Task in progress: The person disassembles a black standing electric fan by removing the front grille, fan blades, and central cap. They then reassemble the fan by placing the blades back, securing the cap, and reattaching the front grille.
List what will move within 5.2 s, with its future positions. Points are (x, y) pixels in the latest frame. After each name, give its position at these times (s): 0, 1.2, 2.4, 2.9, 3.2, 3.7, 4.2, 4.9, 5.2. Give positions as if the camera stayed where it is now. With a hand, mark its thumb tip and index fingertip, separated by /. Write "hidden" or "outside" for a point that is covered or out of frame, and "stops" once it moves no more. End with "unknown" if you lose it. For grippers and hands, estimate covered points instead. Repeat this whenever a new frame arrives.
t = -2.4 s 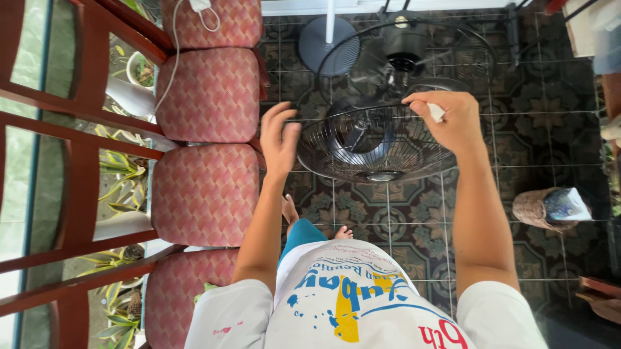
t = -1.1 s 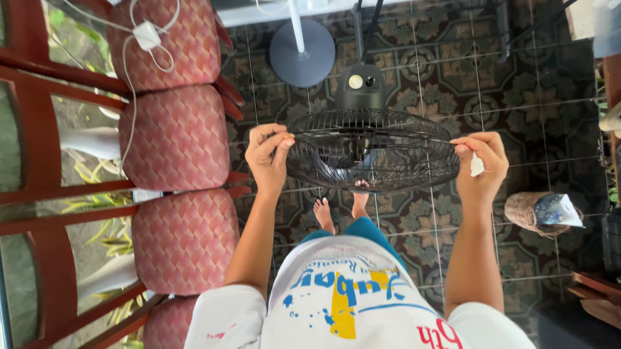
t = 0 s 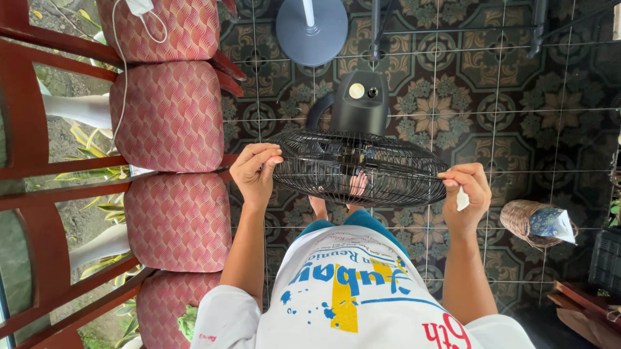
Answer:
black wire front fan grille: (357, 181) (355, 183) (356, 180) (343, 177) (351, 175) (347, 175) (346, 177) (349, 178) (356, 179)
black standing electric fan: (359, 128) (360, 129) (360, 129) (345, 127) (346, 126) (342, 125) (342, 128) (346, 125) (354, 124)
small crumpled white tissue: (462, 200) (455, 208) (449, 198) (447, 197) (456, 195) (460, 195) (454, 200) (458, 203) (461, 205)
left hand: (284, 154)/(278, 150) (289, 155)/(282, 147) (288, 153)/(282, 145) (240, 148)/(237, 134) (257, 150)/(257, 138) (257, 147)/(255, 138) (260, 144)/(260, 138) (253, 144)/(254, 131) (263, 148)/(261, 139)
right hand: (445, 174)/(444, 174) (443, 182)/(443, 179) (439, 179)/(439, 173) (437, 180)/(439, 172) (450, 176)/(451, 175) (453, 179)/(459, 177) (446, 183)/(453, 184) (451, 189)/(454, 190) (454, 186)/(458, 188)

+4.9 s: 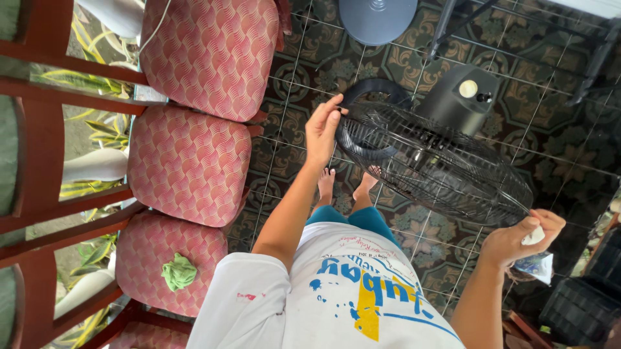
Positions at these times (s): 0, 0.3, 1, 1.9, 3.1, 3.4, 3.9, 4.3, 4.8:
black wire front fan grille: (430, 179) (438, 183) (434, 169) (459, 174) (446, 172) (403, 168) (386, 161) (379, 160) (378, 169)
black standing electric fan: (449, 124) (458, 126) (486, 131) (502, 135) (488, 131) (442, 120) (423, 109) (418, 110) (418, 118)
small crumpled white tissue: (534, 236) (541, 238) (528, 216) (498, 212) (499, 208) (500, 211) (508, 210) stops
left hand: (338, 114)/(342, 100) (345, 121)/(345, 111) (521, 216)/(533, 195) (523, 195)/(521, 188) (517, 201)/(522, 191) (286, 127)/(276, 97) (276, 88)/(299, 72) stops
right hand: (536, 220)/(530, 221) (545, 219)/(538, 220) (518, 199)/(527, 199) (488, 199)/(493, 189) (491, 199)/(477, 192) (492, 202)/(479, 195) (497, 200)/(483, 190) (490, 201)/(482, 192) (488, 204)/(486, 203)

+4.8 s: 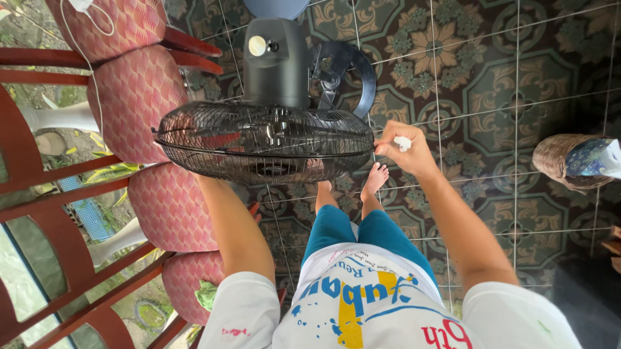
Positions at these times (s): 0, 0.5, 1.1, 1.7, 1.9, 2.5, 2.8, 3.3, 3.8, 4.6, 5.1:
black wire front fan grille: (264, 163) (265, 157) (314, 149) (274, 152) (268, 145) (259, 151) (273, 147) (268, 140) (270, 139) (288, 136) (291, 134)
black standing electric fan: (276, 95) (277, 90) (292, 87) (249, 96) (243, 89) (236, 97) (248, 93) (245, 95) (245, 92) (263, 83) (265, 81)
small crumpled white tissue: (402, 143) (397, 138) (259, 120) (240, 127) (242, 128) (247, 123) (245, 118) (229, 111) (214, 105) (243, 89) (261, 78)
left hand: (152, 137)/(169, 113) (154, 136)/(171, 113) (204, 138)/(215, 126) (221, 132)/(225, 126) (221, 133)/(226, 126) (213, 131)/(224, 112) (246, 127)/(240, 117) (250, 115)/(252, 111) stops
right hand: (377, 148)/(380, 146) (394, 120)/(382, 127) (242, 125)/(227, 114) (246, 157)/(225, 104) (243, 154)/(229, 103) (247, 151)/(236, 100) (246, 148)/(236, 96) (217, 120)/(221, 110) (218, 124)/(220, 116) (238, 117)/(257, 95) (237, 100)/(252, 92)

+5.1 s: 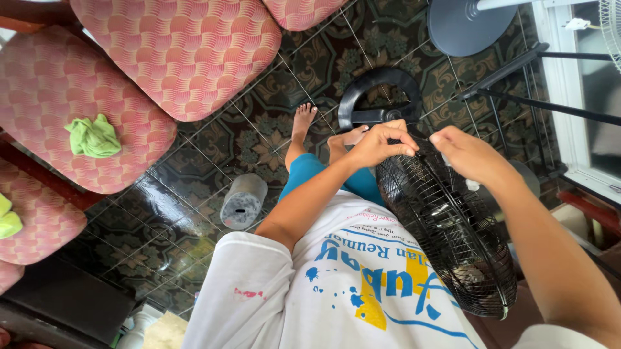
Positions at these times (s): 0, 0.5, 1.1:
black wire front fan grille: (435, 235) (424, 226) (404, 237)
black standing electric fan: (481, 206) (474, 210) (451, 211)
small crumpled white tissue: (473, 184) (453, 303) (348, 257)
left hand: (413, 156)/(416, 150) (404, 157)/(410, 151) (381, 146)/(385, 145)
right hand: (433, 141)/(433, 139) (439, 268)/(433, 248) (359, 228)/(352, 218)

